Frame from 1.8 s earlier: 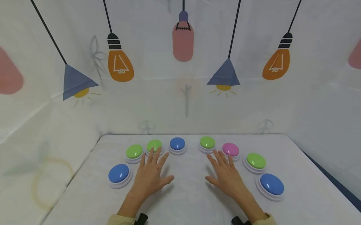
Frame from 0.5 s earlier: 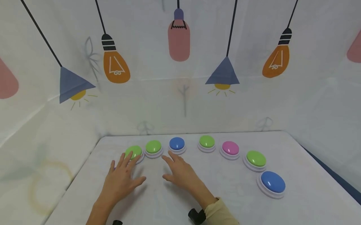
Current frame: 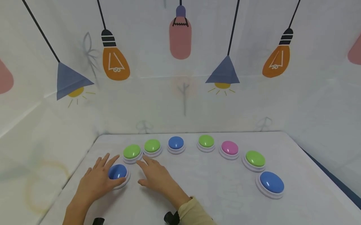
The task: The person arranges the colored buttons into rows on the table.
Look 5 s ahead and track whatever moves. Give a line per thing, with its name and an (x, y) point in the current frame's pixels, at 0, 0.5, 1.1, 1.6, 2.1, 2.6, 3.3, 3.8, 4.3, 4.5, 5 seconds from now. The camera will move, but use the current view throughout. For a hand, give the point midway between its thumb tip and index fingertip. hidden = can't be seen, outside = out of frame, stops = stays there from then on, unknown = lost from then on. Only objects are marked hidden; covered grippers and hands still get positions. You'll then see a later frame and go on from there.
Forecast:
blue button with white base: (118, 174) (117, 175) (116, 176) (115, 176) (119, 174) (130, 172) (147, 166) (155, 167) (161, 168) stops
left hand: (121, 170) (116, 176) (115, 178) (115, 178) (119, 177) (128, 175) (146, 170) (154, 172) (159, 171) stops
right hand: (136, 174) (122, 177) (116, 178) (116, 177) (120, 174) (130, 173) (148, 167) (156, 168) (161, 168) stops

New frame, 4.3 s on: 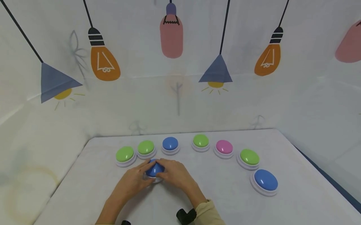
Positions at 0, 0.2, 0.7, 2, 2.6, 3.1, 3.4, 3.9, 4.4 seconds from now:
left hand: (153, 173) (154, 174) (154, 176) (132, 163) (121, 163) stops
right hand: (155, 170) (156, 170) (156, 171) (137, 162) (128, 153) (127, 156) (127, 157) stops

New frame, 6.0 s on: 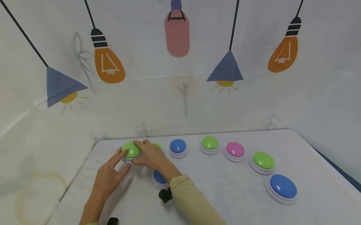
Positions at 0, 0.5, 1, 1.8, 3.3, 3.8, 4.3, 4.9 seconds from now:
green button with white base: (132, 151) (142, 149) (155, 154) (171, 163) (188, 171) (189, 173) stops
left hand: (126, 160) (136, 159) (151, 163) (169, 175) (188, 183) (189, 185) (188, 185) (184, 181)
right hand: (131, 153) (142, 151) (154, 156) (172, 166) (191, 175) (190, 177) (190, 177) (187, 172)

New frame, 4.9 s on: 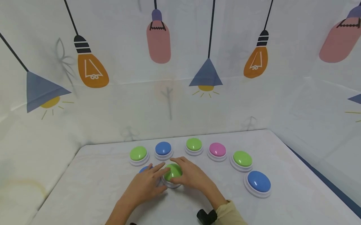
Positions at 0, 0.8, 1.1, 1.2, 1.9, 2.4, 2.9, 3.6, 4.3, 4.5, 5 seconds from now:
left hand: (167, 181) (142, 158) (137, 157) (137, 157) (134, 162) (133, 164) (133, 164) (133, 164) (133, 162) (132, 161) (135, 159)
right hand: (170, 172) (151, 155) (147, 151) (146, 151) (140, 152) (138, 156) (138, 156) (137, 156) (137, 154) (137, 154) (140, 151)

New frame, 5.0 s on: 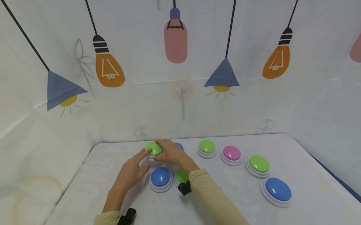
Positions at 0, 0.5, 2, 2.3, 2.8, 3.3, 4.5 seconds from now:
green button with white base: (154, 149) (159, 150) (193, 158) (203, 161) (212, 168) (212, 173) (212, 176)
left hand: (149, 160) (153, 160) (190, 170) (200, 172) (211, 180) (213, 185) (212, 189)
right hand: (154, 151) (158, 152) (193, 161) (203, 164) (213, 171) (213, 176) (213, 179)

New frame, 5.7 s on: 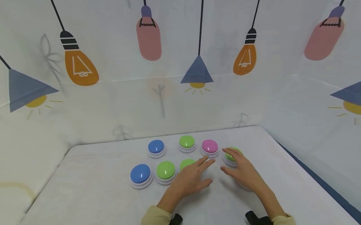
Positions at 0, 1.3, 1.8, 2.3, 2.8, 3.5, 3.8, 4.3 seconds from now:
blue button with white base: hidden (249, 176) (249, 176) (249, 173) (241, 167) (217, 159) (212, 161) (210, 164)
left hand: (215, 172) (248, 190) (247, 189) (247, 187) (240, 179) (217, 170) (211, 171) (210, 174)
right hand: (224, 160) (251, 179) (251, 177) (252, 175) (245, 168) (220, 159) (214, 161) (212, 164)

